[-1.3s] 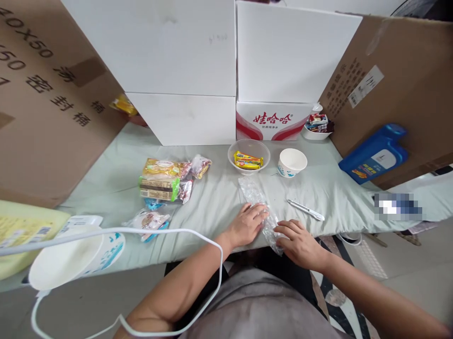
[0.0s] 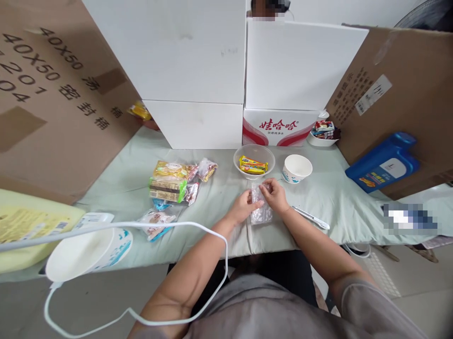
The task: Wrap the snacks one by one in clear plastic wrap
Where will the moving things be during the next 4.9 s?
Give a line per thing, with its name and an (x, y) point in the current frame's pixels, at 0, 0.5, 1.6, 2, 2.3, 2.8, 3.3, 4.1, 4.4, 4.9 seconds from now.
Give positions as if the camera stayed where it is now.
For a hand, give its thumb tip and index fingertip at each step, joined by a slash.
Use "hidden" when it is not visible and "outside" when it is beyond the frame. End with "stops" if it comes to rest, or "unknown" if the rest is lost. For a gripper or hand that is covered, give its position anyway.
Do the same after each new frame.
clear plastic wrap sheet: (260, 205) (256, 205) (251, 193) (252, 197) (292, 158) hidden hidden hidden hidden hidden
clear plastic wrap sheet: (206, 169) (206, 169) (206, 169) (206, 169) (206, 169) (206, 169) (202, 172) (260, 198) stops
red and brown snack packets: (207, 170) (207, 170) (207, 170) (207, 170) (207, 170) (207, 170) (202, 173) (259, 199) stops
white utility knife: (311, 218) (311, 218) (311, 218) (311, 218) (311, 218) (311, 218) (308, 216) (302, 211) (267, 199) (293, 207)
left hand: (263, 203)/(257, 191) (248, 199)/(250, 198) (251, 198)/(251, 195) (237, 189)/(237, 188) (242, 194)/(244, 195) (244, 196)/(246, 196) (218, 189)/(221, 187) (254, 207)/(255, 198) (255, 209)/(253, 194) (254, 205)/(255, 199)
right hand: (260, 185)/(263, 184) (260, 197)/(259, 200) (249, 208)/(248, 201) (254, 205)/(250, 204) (297, 161)/(292, 160) (291, 160)/(294, 162) (205, 181)/(200, 166) (306, 211)/(305, 209) (274, 202)/(270, 199) (282, 208)/(282, 196)

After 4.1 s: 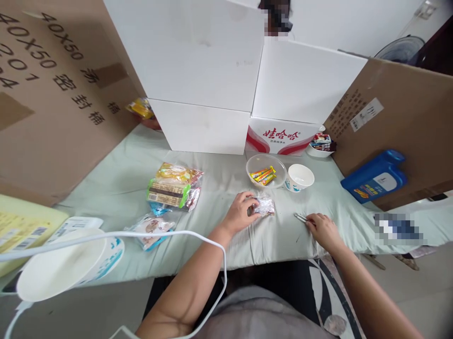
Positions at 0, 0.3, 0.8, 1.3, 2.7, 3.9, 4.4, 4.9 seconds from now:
clear plastic wrap sheet: (263, 205) (262, 206) (264, 207) (266, 212) (251, 214) (278, 212) (278, 216) (265, 222)
red and brown snack packets: (263, 206) (259, 207) (261, 207) (270, 212) (261, 219) (312, 203) (267, 178) (272, 179)
white utility knife: (306, 220) (276, 208) (304, 217) (312, 218) stops
left hand: (258, 215)/(258, 206) (258, 217)/(257, 201) (257, 213)/(259, 206) (233, 195)/(231, 193) (244, 195)/(240, 196) (262, 251)/(270, 219) (264, 224)/(266, 215) (250, 213)/(252, 207)
right hand: (307, 219)/(306, 218) (278, 210)/(273, 207) (284, 216)/(284, 204) (296, 202)/(295, 200) (263, 226)/(259, 208) (310, 202)/(304, 195) (264, 177)/(262, 174) (264, 223)/(266, 199)

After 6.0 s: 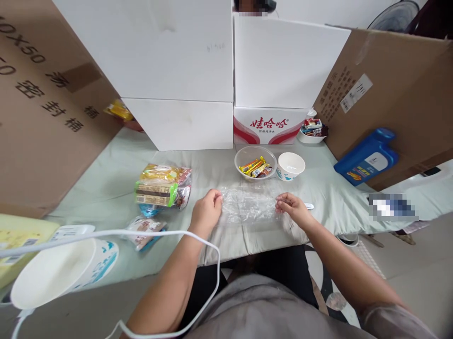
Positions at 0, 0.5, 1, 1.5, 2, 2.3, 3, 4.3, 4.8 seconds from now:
clear plastic wrap sheet: (249, 209) (249, 203) (247, 207) (251, 210) (258, 211) (255, 208) (254, 211) (255, 208) (264, 220)
left hand: (220, 199)/(222, 199) (219, 196)/(221, 195) (215, 194)/(215, 193) (220, 197)/(219, 194) (251, 219)/(252, 200) (249, 219)/(248, 199) (221, 227)/(225, 226) (254, 223)/(253, 204) (271, 245)/(271, 227)
right hand: (277, 203)/(277, 201) (276, 197)/(278, 190) (278, 209)/(275, 204) (286, 214)/(278, 201) (289, 208)/(286, 199) (261, 232)/(258, 211) (288, 229)/(282, 227) (261, 232)/(262, 206) (293, 247)/(286, 244)

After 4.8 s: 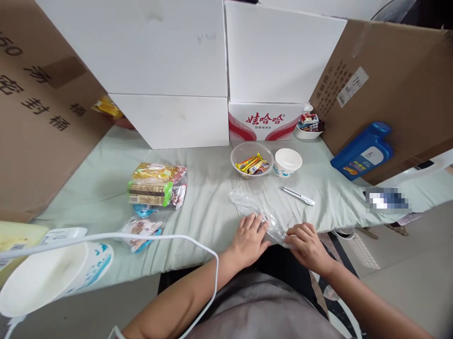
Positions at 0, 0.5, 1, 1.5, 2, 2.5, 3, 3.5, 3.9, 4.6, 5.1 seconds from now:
clear plastic wrap sheet: (262, 217) (263, 206) (255, 202) (260, 202) (261, 204) (257, 195) (254, 199) hidden hidden hidden hidden
clear plastic wrap sheet: (153, 171) (153, 171) (153, 171) (153, 171) (153, 171) (153, 171) (153, 171) (153, 171) (153, 171) (156, 170) (255, 205)
golden yellow snack packets: (152, 172) (152, 172) (152, 172) (152, 172) (152, 172) (152, 172) (152, 172) (152, 172) (152, 172) (214, 192) (256, 206)
left hand: (269, 242)/(269, 223) (265, 246)/(267, 218) (263, 237)/(265, 216) (251, 205)/(254, 205) (251, 205)/(256, 201) (248, 204)/(255, 200) (242, 199)/(248, 196) (246, 200)/(250, 200) (245, 200)/(250, 200) (170, 169)/(149, 157) (252, 215)/(261, 195)
right hand: (291, 242)/(284, 240) (266, 198)/(260, 198) (255, 190)/(254, 185) (269, 185)/(269, 182) (263, 222)/(256, 221) (262, 189)/(260, 186) (257, 204)/(252, 200) (283, 168)/(281, 168) (282, 164)/(281, 165) (295, 204)/(294, 199) (295, 204)/(294, 199)

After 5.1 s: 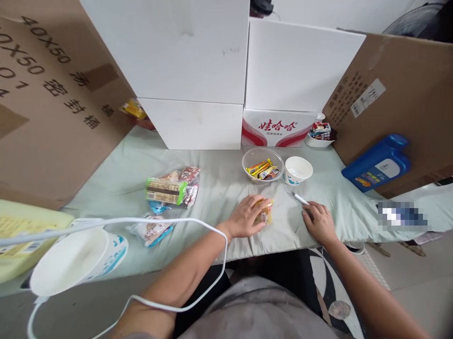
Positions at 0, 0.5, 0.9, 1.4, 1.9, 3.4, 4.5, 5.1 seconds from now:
clear plastic wrap sheet: (265, 210) (265, 207) (263, 211) (263, 211) (253, 212) (256, 193) (244, 218) (247, 216)
golden yellow snack packets: (265, 211) (264, 210) (264, 213) (264, 213) (257, 206) (274, 162) (263, 162) (263, 162)
white utility knife: (303, 202) (301, 202) (267, 207) (306, 208) stops
left hand: (261, 220)/(271, 201) (245, 214)/(255, 221) (252, 214)/(253, 204) (250, 210)/(253, 211) (230, 193)/(225, 194) (237, 196)/(234, 184) (222, 188)/(220, 188) (232, 194)/(234, 185)
right hand: (304, 212)/(303, 207) (307, 210)/(302, 208) (283, 212)/(273, 208) (282, 210)/(282, 197) (291, 220)/(285, 226) (273, 167)/(273, 156) (257, 240)/(250, 220) (267, 265)/(257, 240)

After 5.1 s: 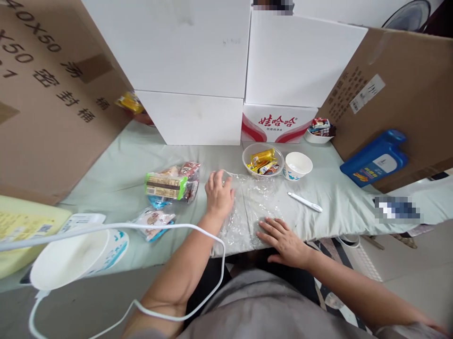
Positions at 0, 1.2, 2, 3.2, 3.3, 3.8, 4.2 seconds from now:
clear plastic wrap sheet: (248, 211) (241, 219) (255, 218) (253, 212) (253, 212) (256, 215) (277, 222)
left hand: (232, 189)/(234, 180) (212, 210)/(211, 209) (247, 242)/(251, 220) (221, 208)/(221, 209) (221, 208)/(220, 208) (260, 235)/(259, 214) (278, 256)/(284, 233)
right hand: (267, 257)/(258, 234) (268, 206)/(267, 205) (275, 208)/(274, 197) (284, 210)/(283, 207) (283, 210)/(283, 205) (283, 214)/(284, 216) (292, 231)/(285, 224)

